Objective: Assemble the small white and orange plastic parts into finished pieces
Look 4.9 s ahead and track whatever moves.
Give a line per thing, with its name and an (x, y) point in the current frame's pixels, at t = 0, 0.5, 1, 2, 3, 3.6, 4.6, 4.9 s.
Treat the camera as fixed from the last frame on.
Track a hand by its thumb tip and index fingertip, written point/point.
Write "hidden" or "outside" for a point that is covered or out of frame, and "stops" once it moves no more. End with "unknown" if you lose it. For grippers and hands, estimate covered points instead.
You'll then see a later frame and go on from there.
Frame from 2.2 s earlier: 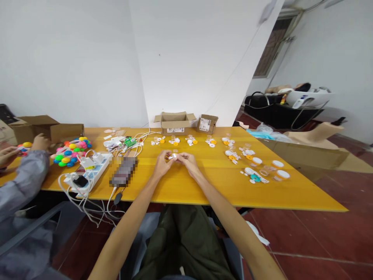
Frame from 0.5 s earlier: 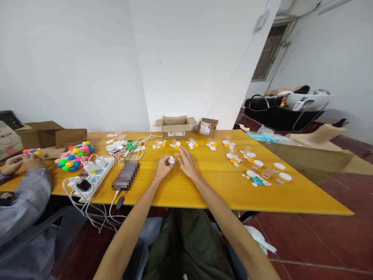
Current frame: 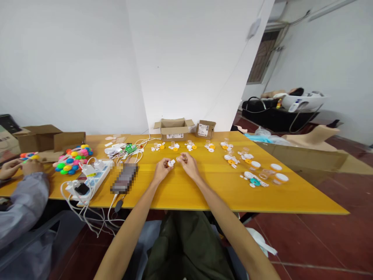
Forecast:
small white round plastic cap: (182, 158) (175, 162) stops
left hand: (173, 168)/(172, 162) (176, 167)/(174, 161) (175, 164)/(173, 160) (173, 162)/(173, 160) stops
right hand: (177, 160)/(177, 156) (174, 165)/(174, 160) (174, 164)/(174, 161) (173, 164)/(174, 164) stops

